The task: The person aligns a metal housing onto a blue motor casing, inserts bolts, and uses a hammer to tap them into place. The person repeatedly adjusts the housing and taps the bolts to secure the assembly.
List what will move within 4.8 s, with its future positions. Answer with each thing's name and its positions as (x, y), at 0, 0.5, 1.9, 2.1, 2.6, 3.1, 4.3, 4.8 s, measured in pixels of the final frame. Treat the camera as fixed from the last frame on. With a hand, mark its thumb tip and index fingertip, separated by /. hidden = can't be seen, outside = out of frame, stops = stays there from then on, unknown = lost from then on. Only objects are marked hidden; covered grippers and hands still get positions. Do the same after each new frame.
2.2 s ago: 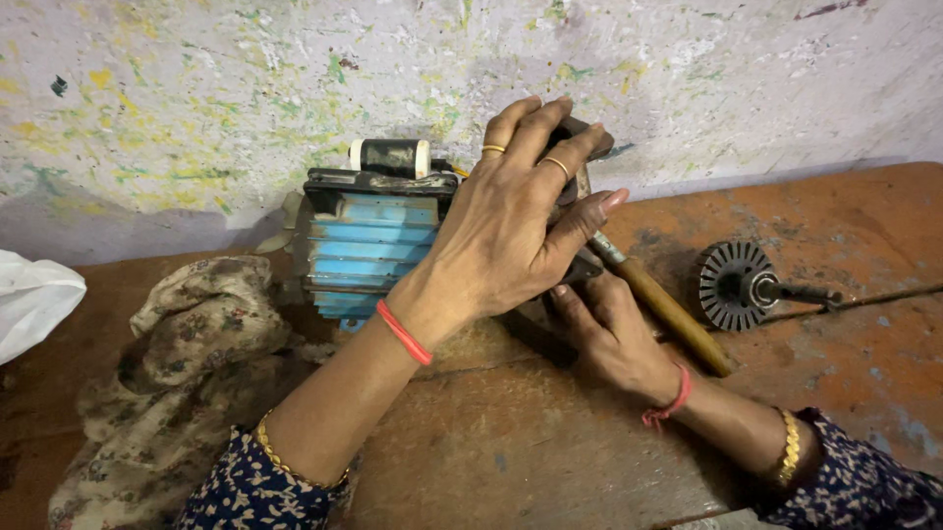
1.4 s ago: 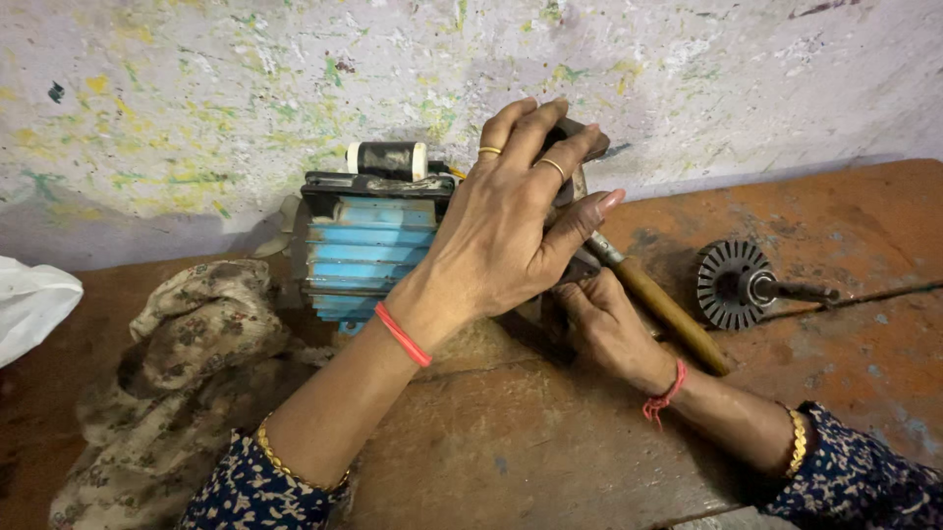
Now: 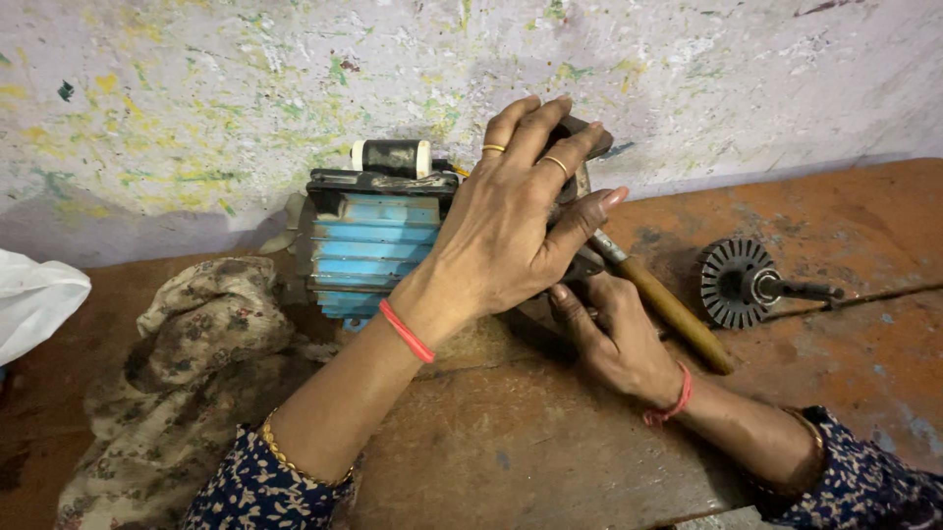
right hand: (559, 293)/(569, 316) (560, 288)/(566, 318) (549, 289)/(555, 324) (551, 286)/(554, 310) (551, 287)/(555, 309) (556, 296)/(561, 293) (553, 288)/(556, 311) (557, 293)/(563, 301)

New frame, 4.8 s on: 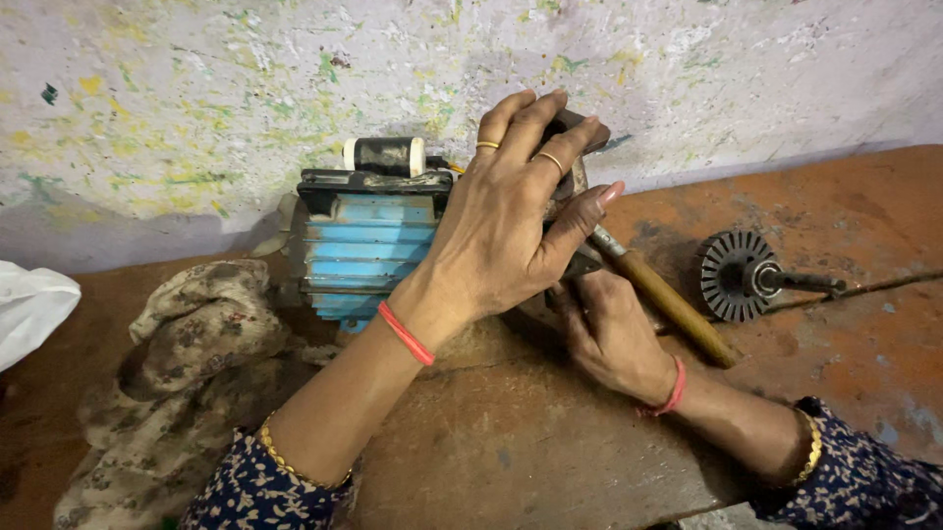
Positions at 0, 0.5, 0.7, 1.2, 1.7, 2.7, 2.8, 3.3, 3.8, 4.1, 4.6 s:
hammer with wooden handle: (650, 284) (650, 284) (650, 284) (636, 274) (656, 288) (589, 407) (598, 401) (604, 397) (614, 293) (589, 293) (610, 315)
left hand: (610, 200)/(590, 125) (596, 197)/(592, 131) (592, 201)/(600, 133) (596, 252)/(603, 144) (602, 254)/(597, 138) (605, 246)/(597, 131) (604, 245)/(596, 130) (616, 254)/(590, 112) (613, 232)/(559, 96) (610, 232)/(562, 99) (568, 219)/(561, 43)
right hand: (559, 290)/(565, 298) (566, 286)/(568, 297) (560, 292)/(578, 307) (599, 263)/(610, 260) (633, 269)/(638, 251) (613, 353)/(582, 359) (620, 354)/(591, 354) (621, 336)/(593, 341) (611, 241)/(581, 241) (590, 262)/(566, 255) (608, 272)/(584, 276)

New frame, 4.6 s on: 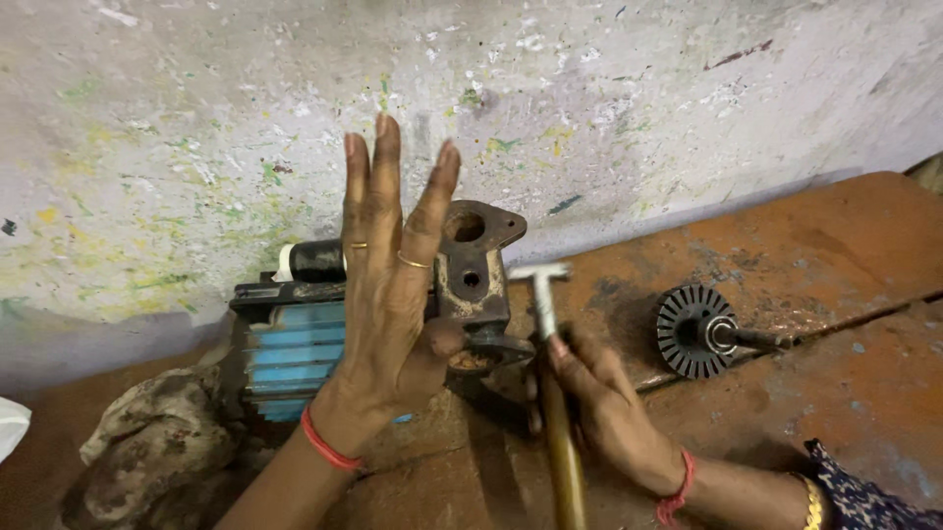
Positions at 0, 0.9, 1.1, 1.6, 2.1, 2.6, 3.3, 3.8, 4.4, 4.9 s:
hammer with wooden handle: (554, 397) (549, 399) (598, 438) (547, 497) (568, 488) (613, 368) hidden hidden hidden (601, 394)
left hand: (460, 338)/(447, 172) (521, 324)/(496, 213) (528, 317)/(491, 224) (532, 314)/(491, 223) (531, 319)/(490, 223) (537, 315)/(493, 224) (528, 319)/(490, 223) (538, 319)/(499, 219) stops
right hand: (555, 349)/(535, 353) (546, 343)/(523, 336) (584, 372)/(562, 365) (556, 453)/(543, 453) (563, 444)/(548, 434) (590, 346)/(616, 339) (530, 350)/(505, 313) (532, 318)/(533, 292) (514, 334)/(515, 314) (518, 340)/(517, 312)

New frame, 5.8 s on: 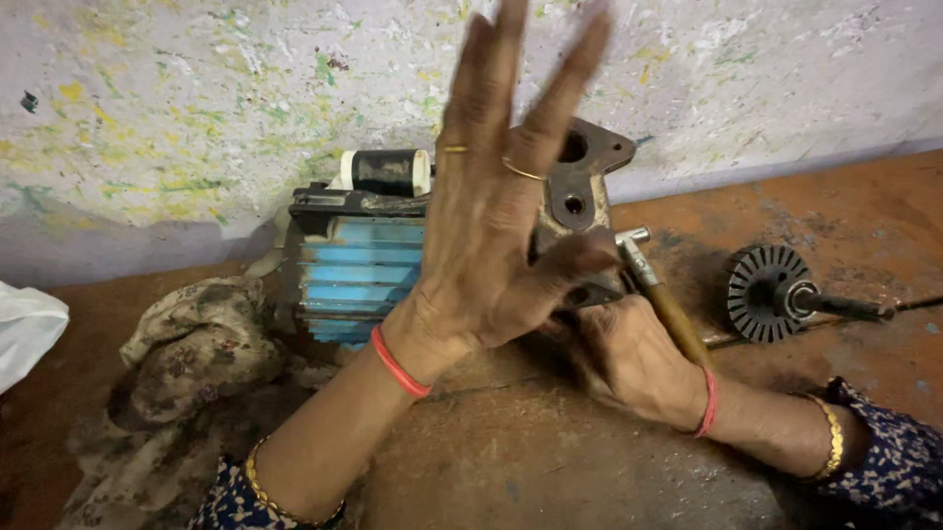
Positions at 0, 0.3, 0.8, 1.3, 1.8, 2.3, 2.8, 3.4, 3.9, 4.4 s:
blue finned motor casing: (368, 272) (368, 272) (368, 272) (368, 272) (368, 272) (370, 291) (384, 317) (386, 309) stops
rusty flanged metal housing: (575, 215) (575, 215) (575, 215) (575, 215) (566, 226) (552, 222) (524, 208) (544, 191) stops
left hand: (603, 273)/(580, 85) (623, 255)/(599, 120) (625, 222)/(602, 149) (608, 214)/(592, 151) (474, 131)/(519, 15) (449, 159)/(424, 133) (430, 204)/(360, 221) (461, 230)/(412, 190) (617, 379)/(627, 336) (562, 354)/(571, 336)
right hand: (559, 340)/(573, 334) (579, 333)/(583, 328) (561, 307)/(576, 333) (551, 302)/(549, 315) (506, 290)/(511, 102) (455, 272)/(508, 143) (518, 234)/(457, 128) (637, 161)/(633, 90) (608, 269)/(602, 228) (653, 284)/(619, 254)

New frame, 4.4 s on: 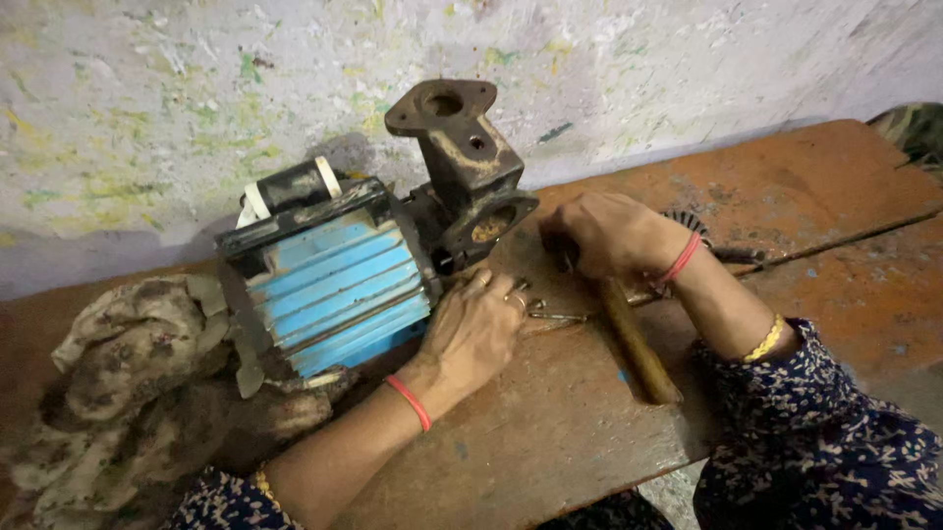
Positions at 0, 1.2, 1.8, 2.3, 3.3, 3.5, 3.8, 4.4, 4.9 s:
thin metal bolt: (563, 317) (563, 317) hidden hidden (509, 232) (509, 227) (510, 219) (505, 233) (576, 121)
left hand: (505, 323)/(514, 306) (496, 320)/(511, 266) (505, 320)/(519, 307) (519, 300)/(526, 258) (475, 258)/(471, 165) (464, 247)/(463, 150) (453, 244)/(471, 149) (455, 237)/(442, 150) (451, 247)/(439, 81)
right hand: (586, 255)/(555, 230) (546, 276)/(512, 259) (555, 294)/(521, 246) (556, 297)/(528, 272) (526, 251)/(534, 245) (510, 263)/(521, 257) (518, 245)/(541, 248) (500, 260)/(527, 259) (599, 131)/(597, 119)

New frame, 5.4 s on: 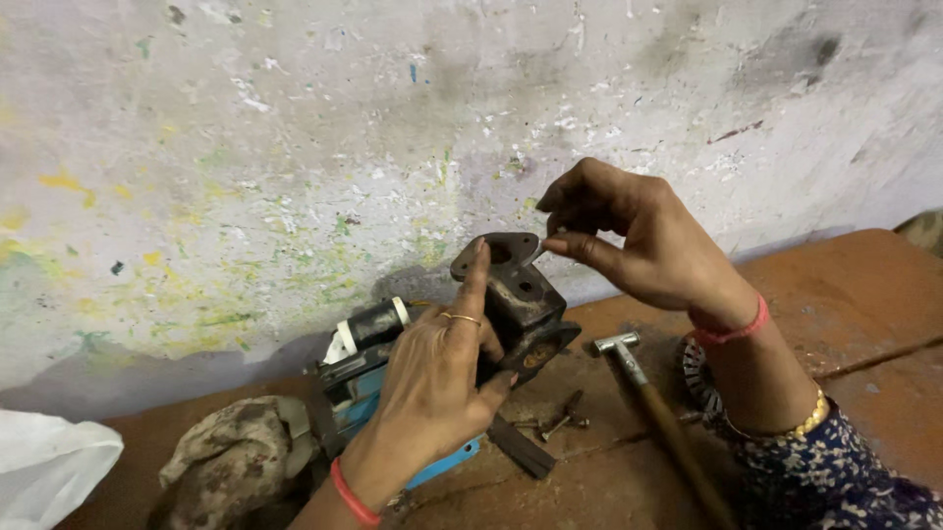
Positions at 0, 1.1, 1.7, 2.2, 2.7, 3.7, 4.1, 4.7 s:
hex-head metal bolt: (575, 423) (575, 423) (575, 423) (579, 416) (597, 365) (522, 279) (526, 276) (531, 272)
left hand: (510, 379)/(468, 243) (508, 377)/(483, 243) (511, 366)/(499, 251) (510, 368)/(502, 256) (508, 371)/(500, 257) (513, 376)/(510, 274) (515, 367)/(489, 243) (514, 375)/(505, 270)
right hand: (550, 248)/(546, 211) (538, 285)/(532, 275) (601, 348)/(585, 335) (594, 414)/(571, 389) (616, 352)/(604, 355) (533, 266)/(520, 242) (558, 261)/(553, 223) (530, 277)/(533, 242)

